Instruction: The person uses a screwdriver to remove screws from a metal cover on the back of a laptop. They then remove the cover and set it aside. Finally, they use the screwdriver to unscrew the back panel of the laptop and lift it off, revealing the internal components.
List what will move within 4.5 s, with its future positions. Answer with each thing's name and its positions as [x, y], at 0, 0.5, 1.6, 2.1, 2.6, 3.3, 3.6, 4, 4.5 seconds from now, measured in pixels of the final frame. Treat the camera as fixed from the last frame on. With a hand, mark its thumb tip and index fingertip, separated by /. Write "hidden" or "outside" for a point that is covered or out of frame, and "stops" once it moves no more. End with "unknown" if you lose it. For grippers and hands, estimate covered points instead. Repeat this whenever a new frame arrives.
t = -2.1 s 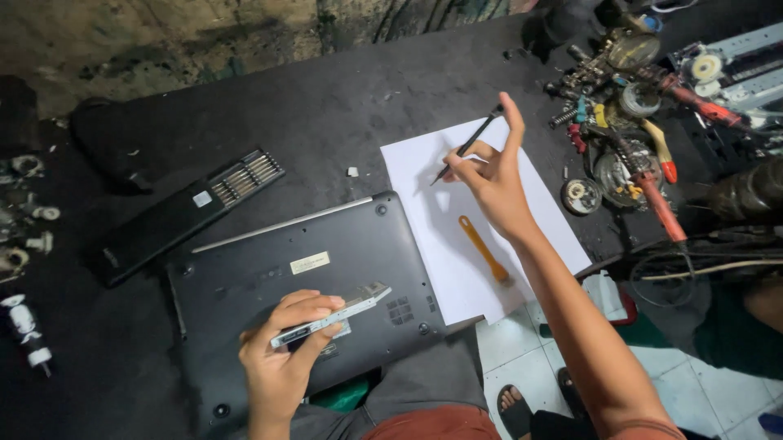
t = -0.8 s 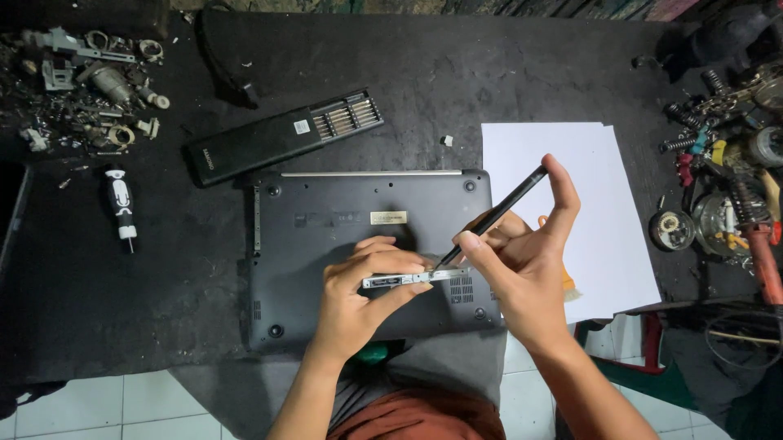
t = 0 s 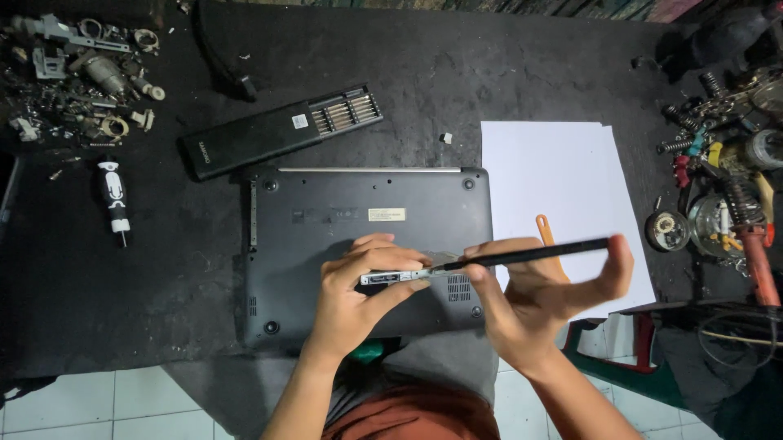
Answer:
black precision screwdriver: [524, 255] [525, 262] [497, 223] [500, 226] [515, 235] [517, 242] [516, 246] [533, 239] [524, 246]
silver metal optical drive: [412, 273] [411, 270] [412, 257] stops
left hand: [425, 283]/[417, 264] [427, 281]/[418, 264] [426, 278]/[404, 246] [413, 257]/[412, 250] [415, 258]/[413, 253] [418, 262]/[414, 255] [417, 261]/[413, 256] [427, 271]/[413, 249] [422, 267]/[419, 258]
right hand: [476, 256]/[607, 242] [492, 254]/[613, 275] [468, 230]/[577, 199] [466, 232]/[579, 202] [471, 238]/[604, 221] [465, 246]/[607, 231] [458, 247]/[605, 233] [490, 239]/[627, 222] [478, 248]/[615, 232]

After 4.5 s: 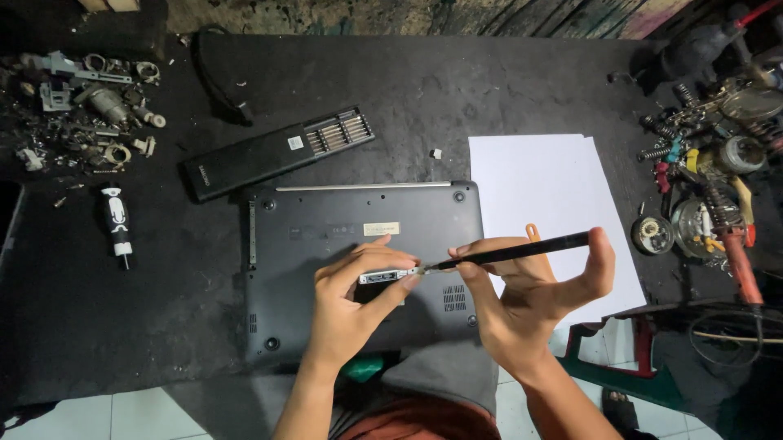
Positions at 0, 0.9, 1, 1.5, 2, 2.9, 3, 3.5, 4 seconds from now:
black precision screwdriver: [509, 253] [474, 263] [476, 270] [473, 268] [462, 272] [470, 282] [471, 281] [483, 278] [484, 295]
right hand: [468, 257]/[586, 237] [456, 285]/[515, 263] [464, 280]/[512, 270] [437, 280]/[511, 273] [456, 292]/[491, 273] [460, 281]/[504, 283] [461, 281]/[459, 279] [478, 281]/[471, 292] [523, 303]/[446, 284]

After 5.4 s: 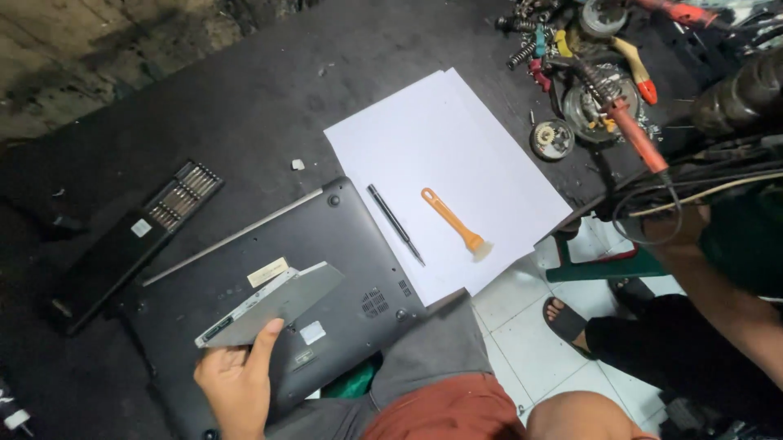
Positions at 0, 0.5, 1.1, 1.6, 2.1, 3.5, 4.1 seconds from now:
silver metal optical drive: [274, 306] [278, 308] [285, 306] [301, 318] [304, 316] [283, 321] [283, 320]
left hand: [277, 326]/[259, 319] [281, 328]/[261, 316] [282, 327]/[270, 323] [271, 342]/[265, 328] [268, 350]/[262, 326] [286, 342]/[254, 345] [279, 338]/[253, 326]

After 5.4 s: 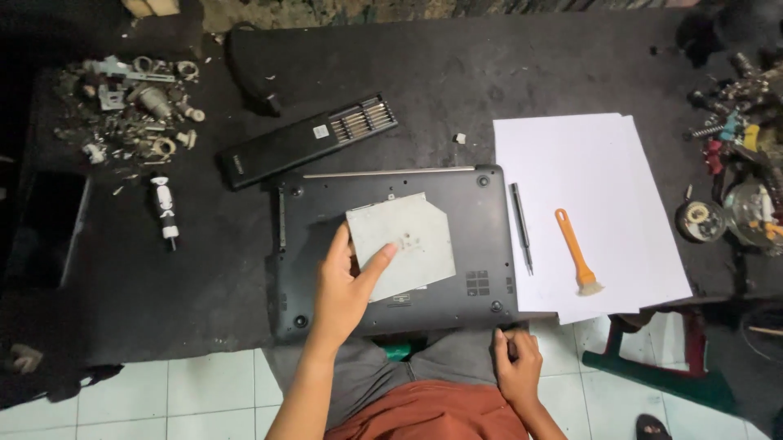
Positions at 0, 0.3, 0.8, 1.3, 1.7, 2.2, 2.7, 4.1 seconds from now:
black precision screwdriver: [522, 227] [522, 227] [522, 227] [522, 227] [522, 227] [522, 227] [564, 164] [507, 153]
silver metal optical drive: [403, 246] [405, 242] [485, 348] [498, 136] [474, 112] [465, 113] stops
left hand: [392, 250]/[378, 215] [383, 245]/[380, 214] [468, 331]/[468, 317] [367, 253]/[339, 205] [367, 251]/[336, 205] [368, 253]/[342, 204] [370, 253]/[347, 205] [369, 253]/[351, 208]
right hand: [499, 335]/[502, 353] [500, 335]/[501, 350] [589, 372]/[554, 315] [539, 104]/[534, 95] [497, 78]/[502, 76] [518, 196]/[537, 205] [554, 185]/[552, 194] [498, 168]/[526, 127]

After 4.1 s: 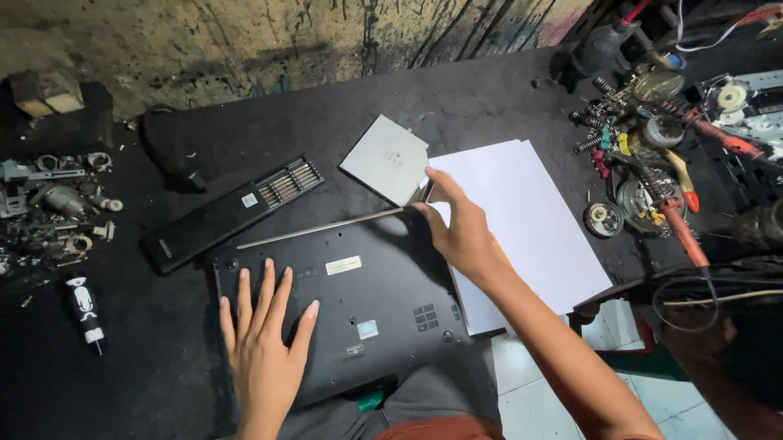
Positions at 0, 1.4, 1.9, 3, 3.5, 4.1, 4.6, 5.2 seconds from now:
black precision screwdriver: [425, 193] [428, 192] [428, 190] [335, 218] [347, 204] [347, 200] [341, 204] [254, 215]
left hand: [315, 310]/[289, 269] [283, 357]/[243, 268] stops
right hand: [421, 206]/[434, 169] [424, 207]/[438, 169] [424, 207]/[435, 169] [328, 233]/[334, 198] [344, 221]/[354, 182] [336, 222]/[353, 173] [333, 225]/[345, 178] [247, 239]/[248, 183]

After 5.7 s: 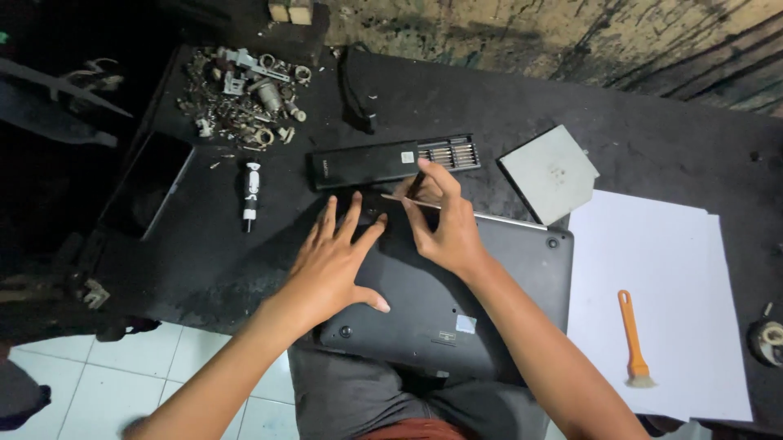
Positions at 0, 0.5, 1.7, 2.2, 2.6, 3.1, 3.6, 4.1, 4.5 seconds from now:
black precision screwdriver: [415, 185] [408, 186] [370, 178] [365, 180] [389, 184] [352, 246] [326, 266] [321, 271] [333, 272]
left hand: [381, 311]/[382, 221] [381, 311]/[382, 221] [335, 314]/[366, 225] [343, 322]/[370, 230] [337, 318]/[375, 224] [336, 315]/[374, 219] stops
right hand: [399, 201]/[417, 158] [406, 201]/[409, 161] [362, 193]/[367, 150] [361, 195]/[364, 150] [368, 203]/[414, 153] [345, 259]/[354, 221] [334, 273]/[319, 255] [337, 270]/[315, 259] [346, 266]/[342, 259]

